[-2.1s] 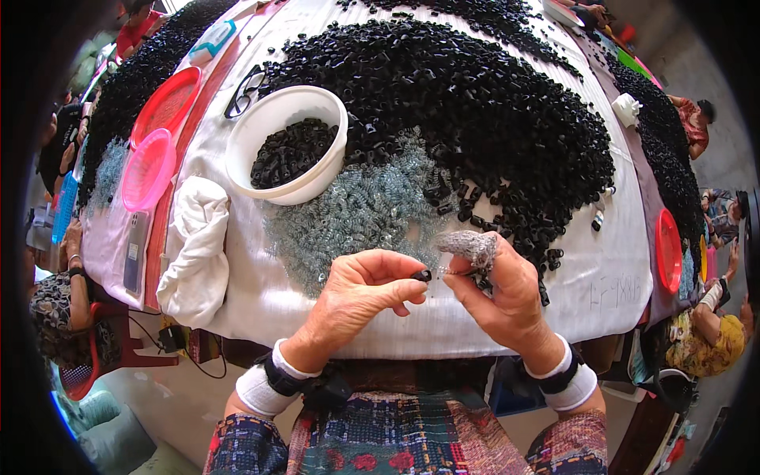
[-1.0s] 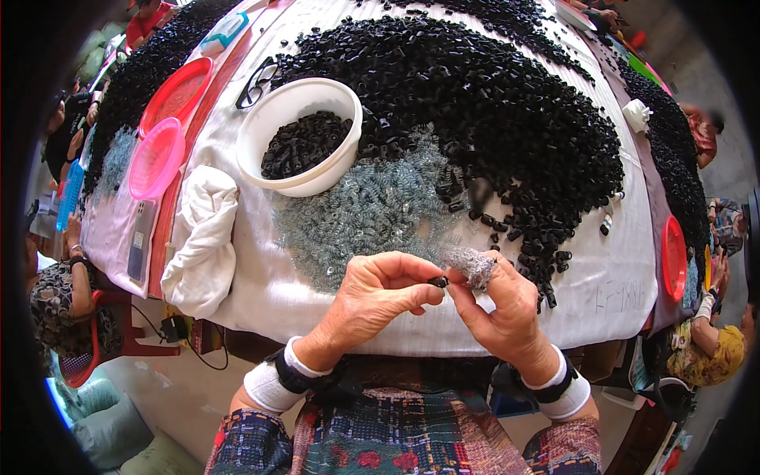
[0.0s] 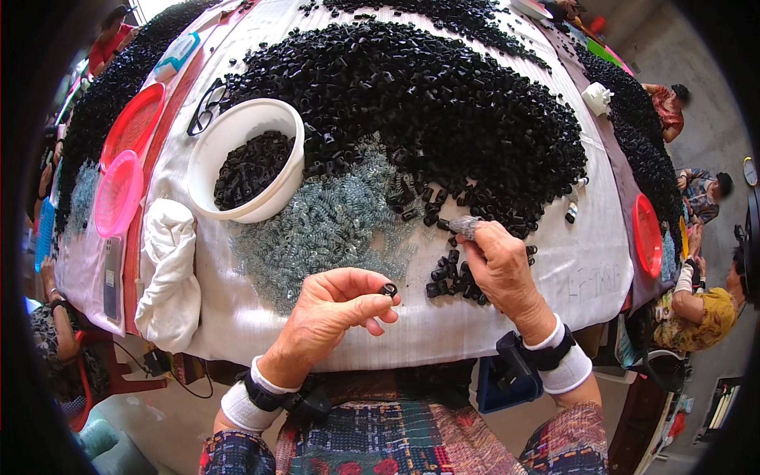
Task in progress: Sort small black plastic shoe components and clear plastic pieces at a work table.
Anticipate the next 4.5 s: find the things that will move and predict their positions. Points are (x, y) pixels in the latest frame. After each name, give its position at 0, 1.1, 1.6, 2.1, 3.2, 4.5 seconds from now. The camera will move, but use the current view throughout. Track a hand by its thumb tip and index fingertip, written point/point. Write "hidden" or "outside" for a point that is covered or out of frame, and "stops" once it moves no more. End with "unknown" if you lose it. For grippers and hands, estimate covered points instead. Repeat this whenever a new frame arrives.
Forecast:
left hand: (382, 297)/(389, 288) (400, 300)/(401, 283) (398, 294)/(398, 282) (391, 283)/(398, 282) (396, 294)/(404, 294) (243, 194)/(266, 183)
right hand: (470, 240)/(465, 229) (420, 283)/(439, 238) (414, 283)/(426, 251) (390, 311)/(404, 259) (395, 301)/(399, 282) (467, 247)/(460, 222)

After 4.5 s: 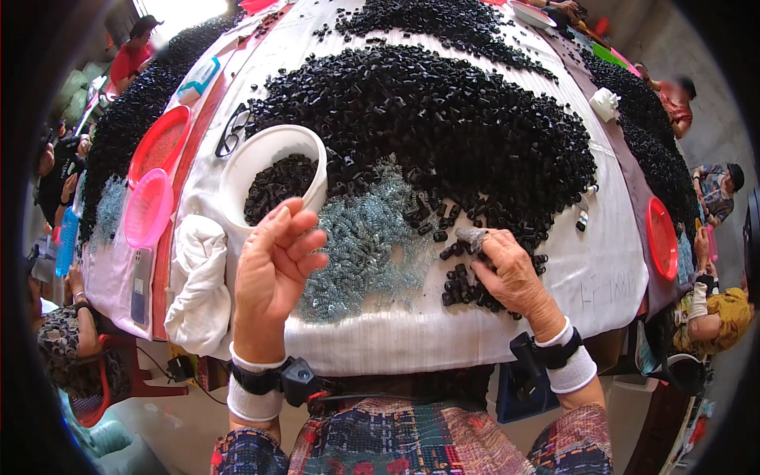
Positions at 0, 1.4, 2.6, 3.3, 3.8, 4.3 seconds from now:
left hand: (272, 214)/(293, 204) (394, 308)/(411, 304) (393, 308)/(405, 308) (398, 298)/(407, 293) (410, 304)/(409, 301) (420, 289)/(423, 301)
right hand: (480, 260)/(473, 237) (461, 266)/(451, 249) (443, 268)/(436, 252) (438, 280)/(432, 253) (419, 300)/(415, 283) (459, 261)/(456, 245)

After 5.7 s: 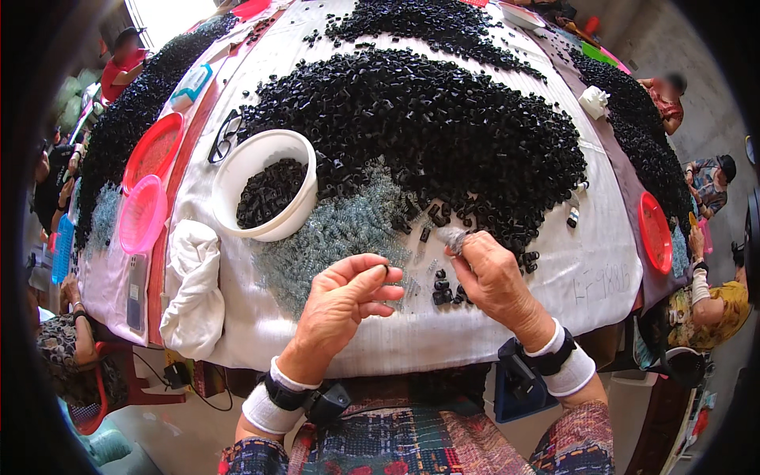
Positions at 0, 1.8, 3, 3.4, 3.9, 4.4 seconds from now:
small black plastic piece: (386, 270) (409, 284) (417, 286) (403, 282) stops
left hand: (377, 270)/(386, 262) (397, 281)/(404, 273) (417, 293)/(419, 279) (405, 291)/(405, 278) (392, 290)/(393, 277) (401, 291)/(399, 279)
right hand: (460, 257)/(451, 237) (438, 264)/(439, 223) (432, 284)/(433, 265) (472, 257)/(470, 238) (451, 276)/(457, 269) (445, 268)/(443, 251)

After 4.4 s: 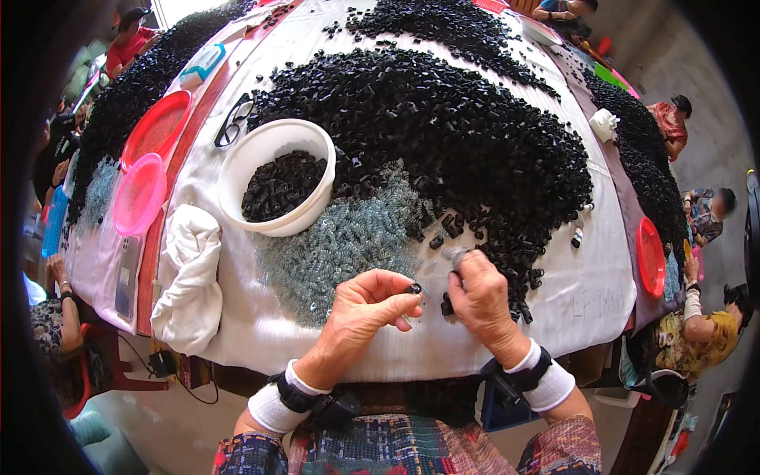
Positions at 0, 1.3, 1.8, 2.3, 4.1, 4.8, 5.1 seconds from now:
small black plastic piece: (413, 289) (427, 296) (429, 303) (431, 302) hidden hidden hidden
left hand: (413, 299)/(411, 286) (426, 300)/(428, 298) (424, 306)/(429, 306) (413, 292)/(425, 297) (409, 301)/(413, 294) stops
right hand: (454, 278)/(454, 261) (435, 302)/(441, 277) (414, 322)/(426, 289) (421, 314)/(435, 296) (434, 310)/(426, 282) (442, 296)/(434, 272) (439, 310)/(430, 294)

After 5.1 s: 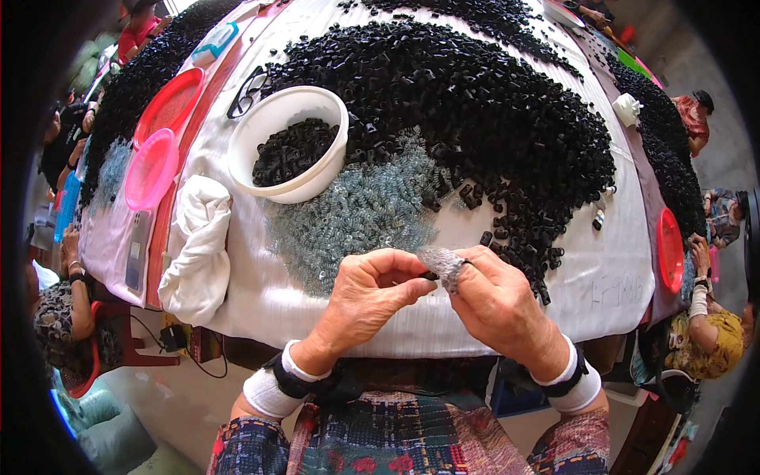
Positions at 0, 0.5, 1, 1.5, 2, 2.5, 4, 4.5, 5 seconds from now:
small black plastic piece: (429, 275) (430, 267) (426, 272) (426, 272) (427, 273) (444, 280) (438, 284) (442, 279) (428, 265)
small black plastic insert: hidden hidden hidden hidden hidden (467, 277) (438, 291) (443, 286) hidden
left hand: (429, 286)/(430, 267) (427, 278)/(432, 263) (419, 279)/(422, 266) (420, 280)/(423, 267) (421, 280)/(424, 269) (439, 289)/(442, 277) (431, 276)/(437, 280) (434, 280)/(440, 279) (421, 269)/(426, 267)
right hand: (453, 283)/(444, 265) (498, 250)/(496, 228) (487, 278)/(488, 269) (497, 288)/(493, 276) (488, 281)/(486, 272) (472, 281)/(478, 253) (423, 299)/(434, 267) (436, 292)/(448, 270) (432, 291)/(440, 251)

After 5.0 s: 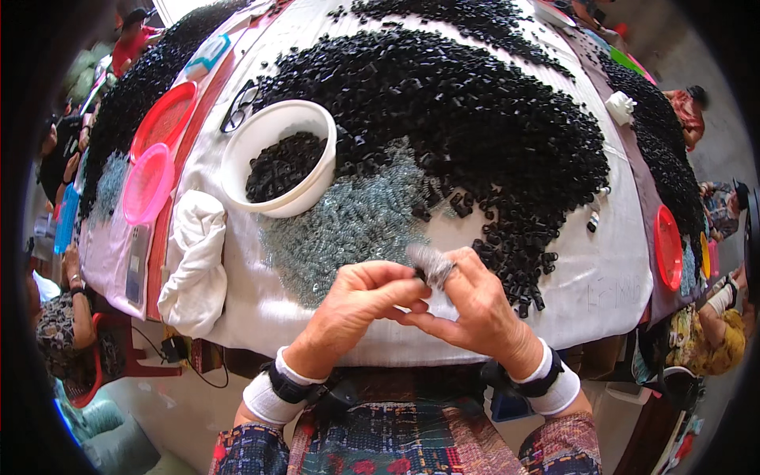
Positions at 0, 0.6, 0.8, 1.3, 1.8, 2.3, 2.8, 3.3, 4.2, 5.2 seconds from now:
left hand: (413, 280)/(419, 277) (267, 161)/(290, 154) (298, 189)/(318, 179) (385, 273)/(398, 271) (399, 266)/(410, 265) (430, 259)/(431, 251) (428, 253)/(433, 252) (425, 238)/(430, 248) (425, 240)/(432, 248) (434, 284)/(437, 275)
right hand: (425, 300)/(432, 262) (488, 249)/(489, 227) (475, 230)/(467, 206) (483, 254)/(480, 242) (453, 243)/(446, 222) (445, 264)/(441, 230) (449, 251)/(447, 227) (450, 245)/(449, 226) (461, 238)/(456, 221) (449, 298)/(437, 257)

